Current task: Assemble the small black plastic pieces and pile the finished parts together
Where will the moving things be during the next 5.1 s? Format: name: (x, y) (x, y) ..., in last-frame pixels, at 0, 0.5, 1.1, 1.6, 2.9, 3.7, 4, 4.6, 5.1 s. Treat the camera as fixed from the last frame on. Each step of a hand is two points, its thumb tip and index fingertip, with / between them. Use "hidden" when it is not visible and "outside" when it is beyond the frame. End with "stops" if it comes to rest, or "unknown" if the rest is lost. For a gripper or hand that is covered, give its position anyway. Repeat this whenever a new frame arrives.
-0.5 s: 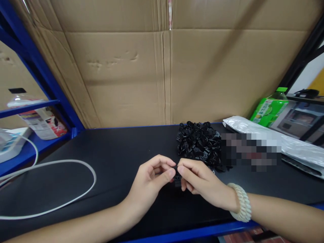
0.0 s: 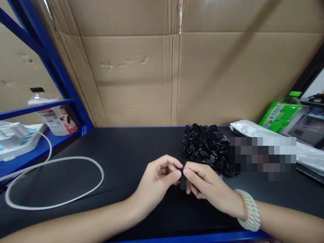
small black plastic piece: (183, 179) (160, 140) stops
small black plastic piece: hidden hidden hidden (185, 170) (181, 174) (158, 141) stops
small black plastic piece: hidden hidden hidden hidden hidden hidden hidden (193, 163) (184, 176)
left hand: (183, 173)/(182, 170) (162, 132)/(161, 131) (172, 168)/(178, 168) (186, 183)/(185, 166) (181, 169)/(179, 175) (166, 154)/(170, 149) (172, 165)/(181, 160) (181, 178)/(178, 170) (184, 176)/(173, 174)
right hand: (183, 169)/(185, 186) (184, 186)/(193, 213) (206, 129)/(205, 129) (184, 168)/(184, 169) (182, 168)/(184, 179) (216, 127)/(213, 128) (207, 133)/(210, 136) (195, 153)/(192, 156) (186, 165)/(184, 171)

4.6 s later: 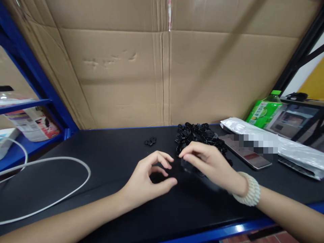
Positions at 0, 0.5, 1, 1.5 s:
small black plastic piece: (185, 164) (176, 178) (176, 181) (159, 153)
left hand: (173, 180)/(170, 172) (176, 177)/(164, 177) (175, 176)/(161, 180) (158, 152)/(155, 151)
right hand: (187, 153)/(183, 156) (177, 166)/(177, 173) (176, 172)/(183, 188) (181, 168)/(182, 183)

